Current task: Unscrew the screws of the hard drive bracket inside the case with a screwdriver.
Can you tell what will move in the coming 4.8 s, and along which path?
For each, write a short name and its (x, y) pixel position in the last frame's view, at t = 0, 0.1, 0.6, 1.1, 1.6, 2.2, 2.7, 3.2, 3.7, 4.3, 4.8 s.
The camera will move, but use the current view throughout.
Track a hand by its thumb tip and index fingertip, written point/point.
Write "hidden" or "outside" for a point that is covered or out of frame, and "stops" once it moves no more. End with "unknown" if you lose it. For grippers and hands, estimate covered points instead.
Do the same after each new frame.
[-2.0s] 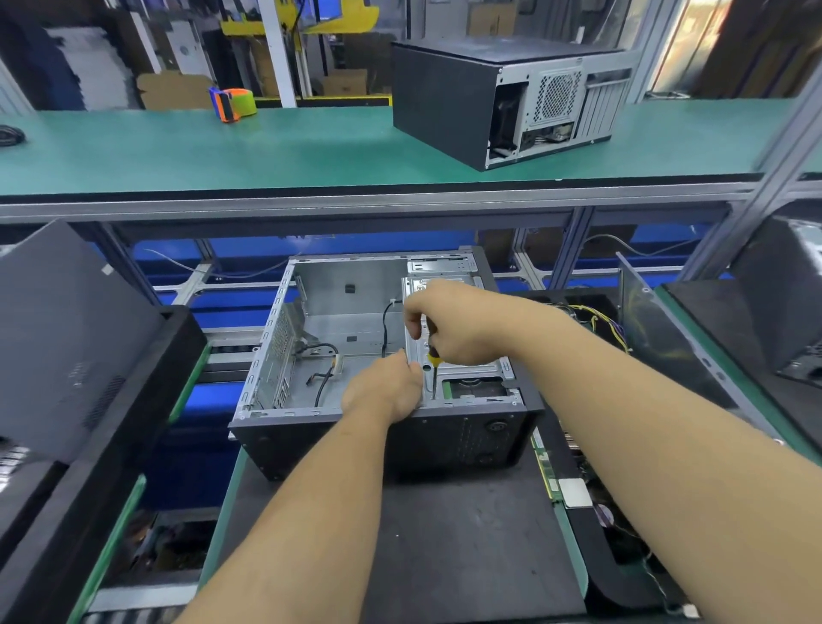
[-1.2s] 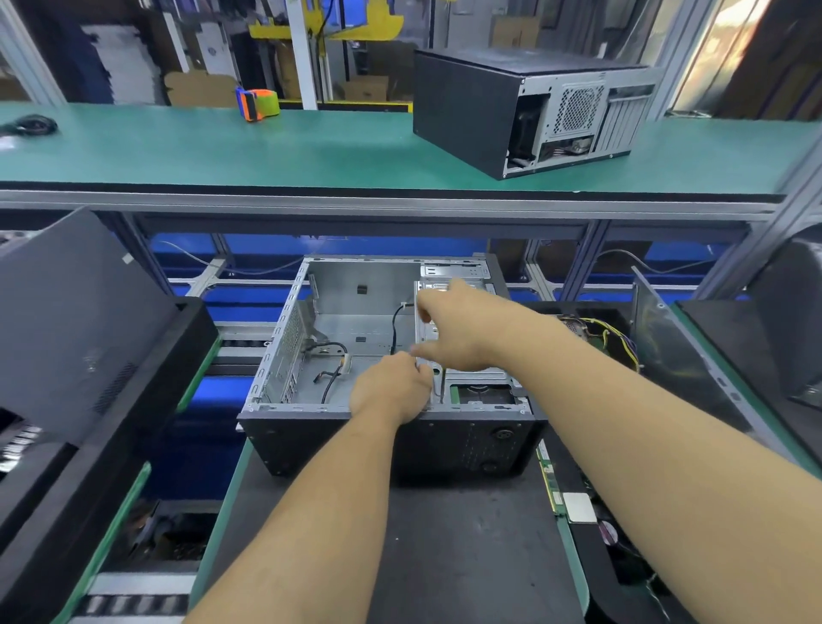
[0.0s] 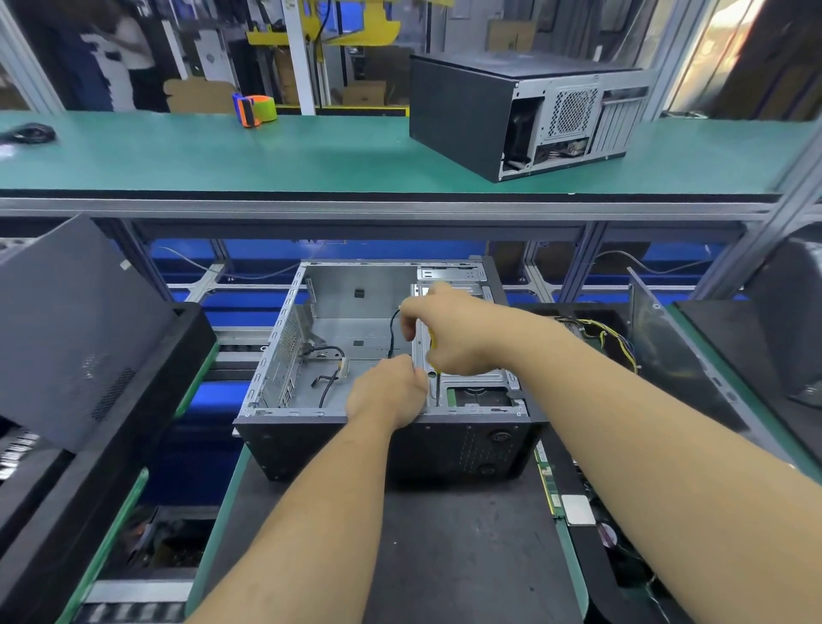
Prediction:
yellow and black screwdriver: (437, 367) (443, 367) (438, 377) (446, 377) (448, 365) (443, 357) (461, 362) (441, 366) (437, 368) (435, 367) (447, 356)
right hand: (424, 358)/(411, 340) (413, 334)/(443, 335) (411, 351)/(425, 337) (426, 353)/(437, 340) (439, 328)/(451, 335) (444, 338)/(441, 338) (457, 328)/(463, 335) (427, 336)/(443, 343) (438, 349)/(423, 352) (439, 353)/(417, 347) (452, 341)/(434, 333)

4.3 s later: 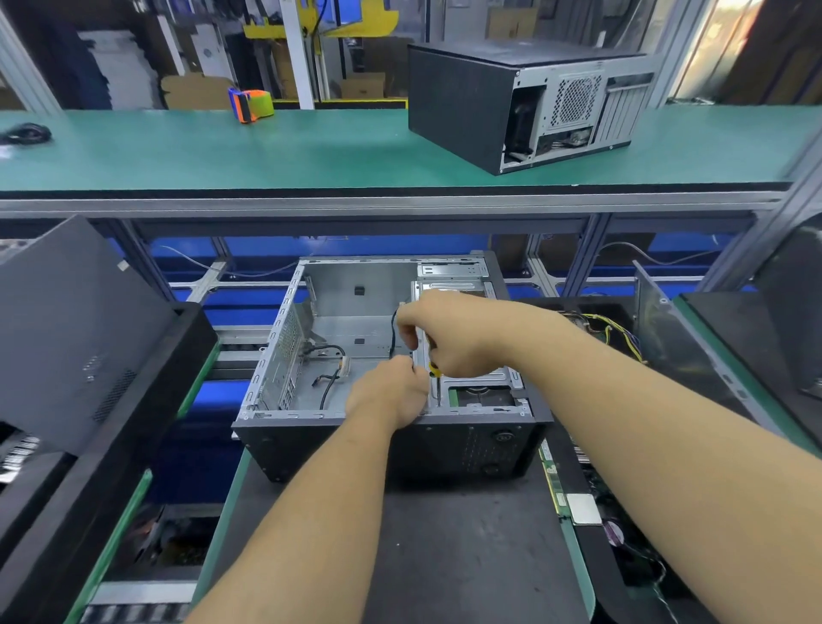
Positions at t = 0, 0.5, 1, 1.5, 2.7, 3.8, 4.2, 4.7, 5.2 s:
yellow and black screwdriver: (435, 368) (447, 355) (447, 356) (447, 356) (442, 351) (450, 333) (460, 321) (460, 317) (579, 314)
left hand: (407, 374)/(409, 384) (414, 365)/(408, 378) (415, 364)/(411, 342) (415, 370)/(414, 343) (416, 366)/(417, 348) (415, 357)/(414, 342) (444, 382)/(433, 374) (443, 373)/(434, 375) (523, 359)/(504, 373)
right hand: (439, 353)/(416, 348) (452, 341)/(434, 333) (442, 331)/(431, 322) (454, 351)/(429, 347) (440, 341)/(424, 335) (440, 308)/(440, 280) (455, 294)/(460, 271) (455, 293)/(462, 268) (579, 274)/(600, 244)

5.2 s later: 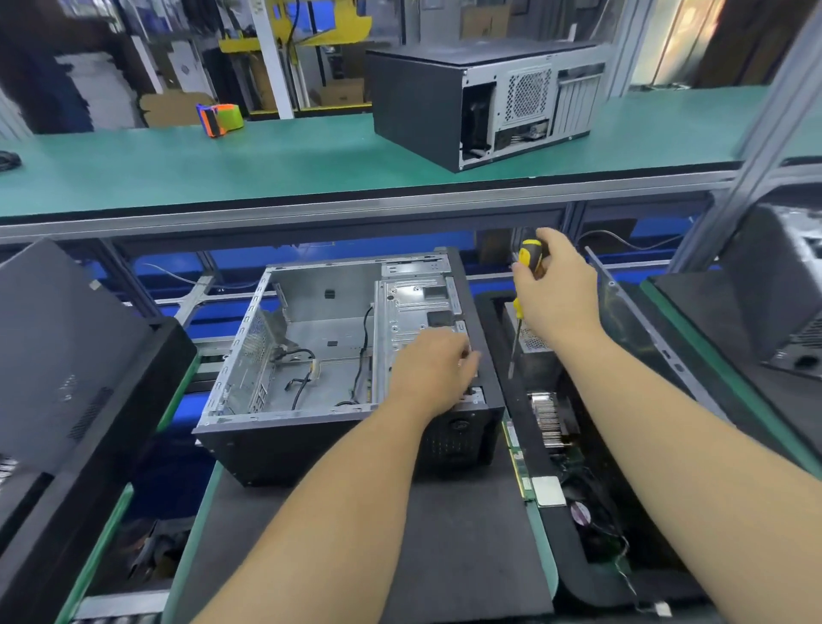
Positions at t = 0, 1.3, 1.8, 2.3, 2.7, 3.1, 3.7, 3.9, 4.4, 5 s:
yellow and black screwdriver: (521, 301) (451, 340) (457, 340) (456, 339) (455, 336) (435, 346) (417, 363) (421, 357) (436, 350) (438, 341)
left hand: (474, 348)/(457, 363) (374, 354)/(374, 364) (373, 355)/(374, 365) (373, 355)/(375, 364) (372, 356)/(375, 365) (373, 356)/(375, 364) (375, 363)/(373, 372) stops
right hand: (517, 263)/(537, 232) (443, 295)/(458, 305) (454, 296)/(467, 307) (453, 296)/(466, 306) (455, 290)/(466, 301) (413, 332)/(433, 324) (392, 337)/(415, 337) (401, 326)/(415, 327) (413, 309)/(448, 328) (421, 292)/(449, 309)

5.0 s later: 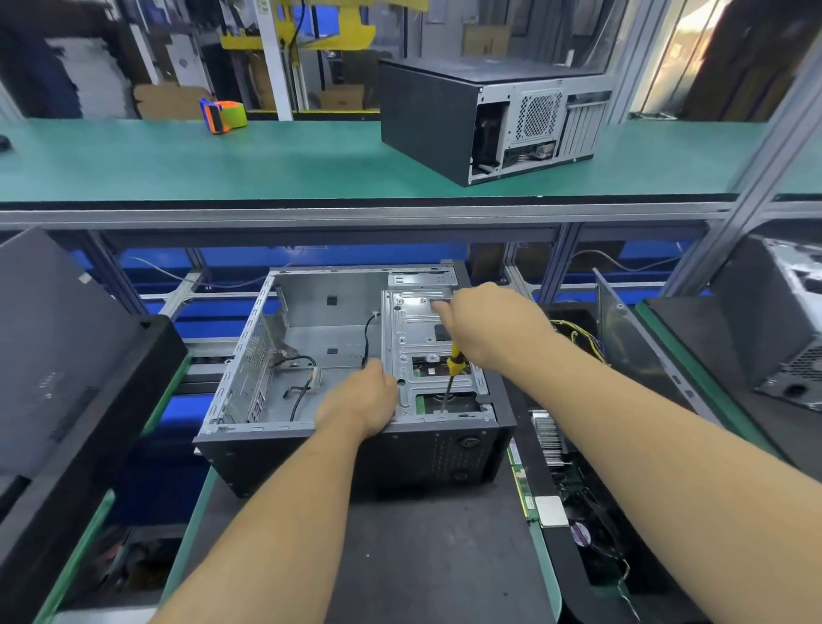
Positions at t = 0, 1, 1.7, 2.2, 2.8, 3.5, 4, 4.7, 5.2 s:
yellow and black screwdriver: (456, 358) (444, 366) (450, 359) (446, 361) (452, 363) (449, 368) (443, 365) (441, 370) (441, 363)
right hand: (441, 307)/(470, 326) (443, 349)/(433, 349) (438, 356)/(434, 346) (452, 348)/(426, 346) (444, 340)/(438, 341) (426, 344)/(440, 340) (449, 352)/(415, 350) (435, 360)/(422, 346) (448, 349)/(420, 350)

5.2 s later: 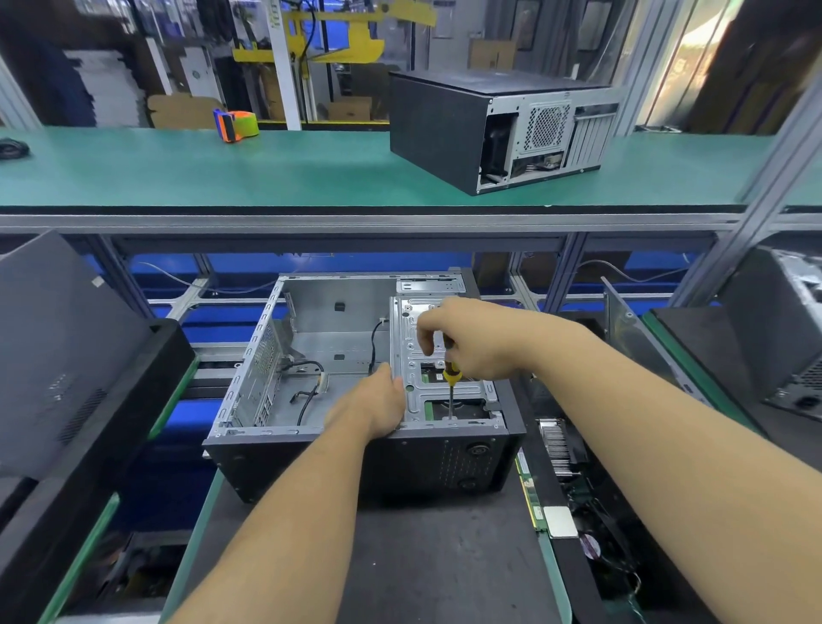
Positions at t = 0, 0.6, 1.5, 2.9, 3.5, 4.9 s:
right hand: (459, 355)/(431, 356) (451, 347)/(436, 348) (433, 332)/(458, 341) (465, 354)/(437, 349) (466, 356)/(439, 350) (454, 333)/(463, 347)

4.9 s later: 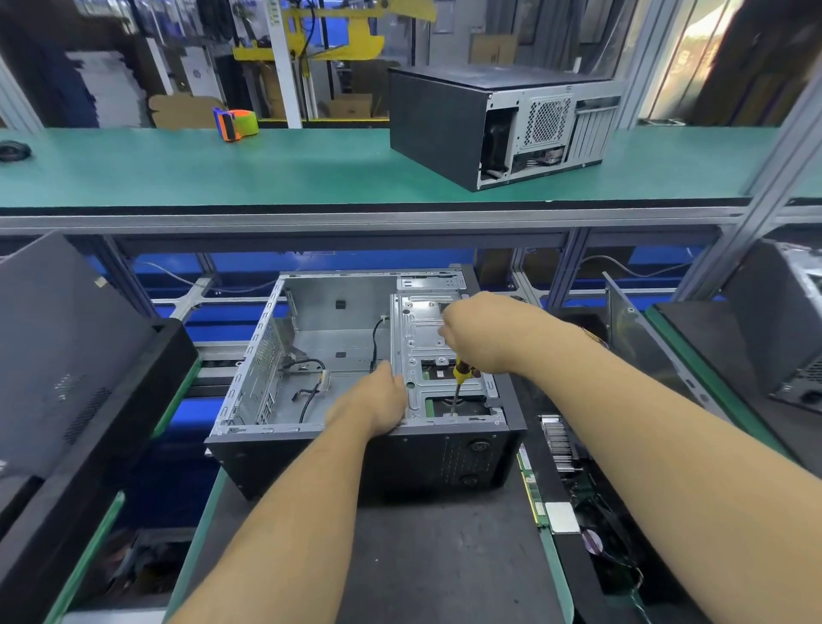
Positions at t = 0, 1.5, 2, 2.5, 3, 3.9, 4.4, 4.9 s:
right hand: (453, 330)/(463, 344) (463, 341)/(455, 344) (446, 331)/(463, 344) (438, 330)/(457, 342) (439, 332)/(458, 343) (430, 338)/(467, 344) (433, 355)/(451, 344) (448, 363)/(437, 344)

